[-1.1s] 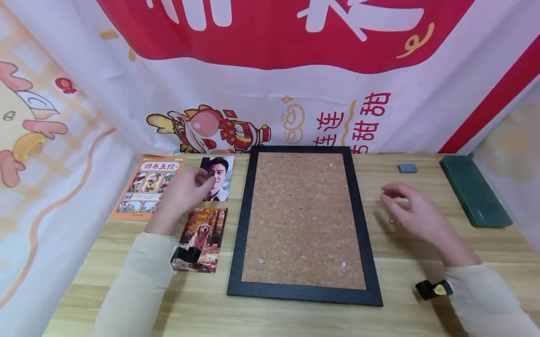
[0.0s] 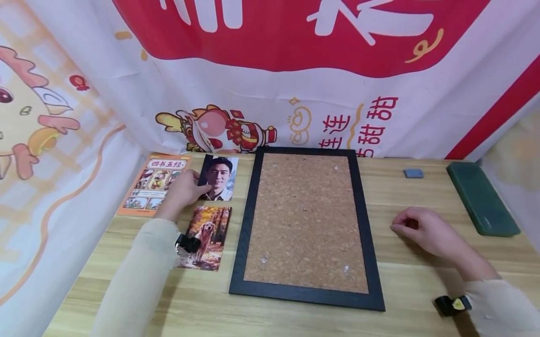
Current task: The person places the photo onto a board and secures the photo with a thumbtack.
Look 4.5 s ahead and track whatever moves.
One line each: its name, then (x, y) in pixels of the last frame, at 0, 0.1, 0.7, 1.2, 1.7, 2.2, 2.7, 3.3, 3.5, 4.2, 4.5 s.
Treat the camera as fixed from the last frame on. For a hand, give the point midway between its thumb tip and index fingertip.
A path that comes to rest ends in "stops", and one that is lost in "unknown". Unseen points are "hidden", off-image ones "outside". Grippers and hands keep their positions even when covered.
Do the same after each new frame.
portrait photo of a man: (217, 178) (218, 178) (214, 176) (225, 173) (242, 173) (264, 175) (287, 176) (300, 179) (303, 179) stops
small metal thumbtack: hidden hidden (393, 220) (392, 209) (384, 203) (370, 193) (356, 187) (344, 182) (341, 179) (322, 164) (312, 159)
left hand: (201, 182) (199, 181) (196, 170) (209, 169) (224, 169) (246, 169) (268, 171) (283, 171) (286, 172) stops
right hand: (387, 227) (387, 227) (389, 219) (385, 209) (379, 202) (366, 193) (352, 187) (340, 183) (335, 180) (318, 166) (308, 160)

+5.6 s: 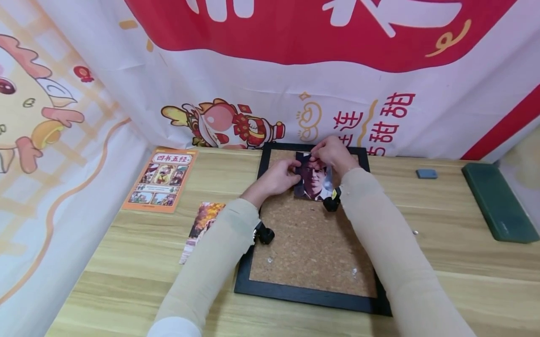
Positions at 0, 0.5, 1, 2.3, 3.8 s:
photo of a golden retriever: (202, 227) (202, 227) (202, 227) (202, 227) (213, 246)
left hand: (297, 170) (297, 170) (296, 171) (249, 186) (197, 227)
right hand: (309, 155) (311, 156) (311, 158) (343, 173) (408, 227)

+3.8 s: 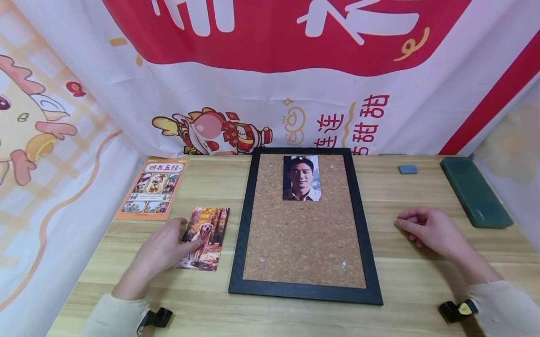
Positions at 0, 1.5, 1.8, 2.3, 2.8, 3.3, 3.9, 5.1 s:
photo of a golden retriever: (202, 239) (201, 228) (214, 228) (244, 228) (269, 231) (289, 234) (303, 234) (305, 233)
small metal thumbtack: (397, 224) (394, 217) (389, 216) (378, 210) (359, 209) (336, 213) (315, 210) (303, 206)
left hand: (191, 231) (186, 219) (199, 217) (229, 216) (252, 223) (273, 229) (283, 232) (283, 232)
right hand: (392, 220) (388, 214) (382, 212) (374, 209) (354, 209) (331, 214) (312, 211) (296, 206)

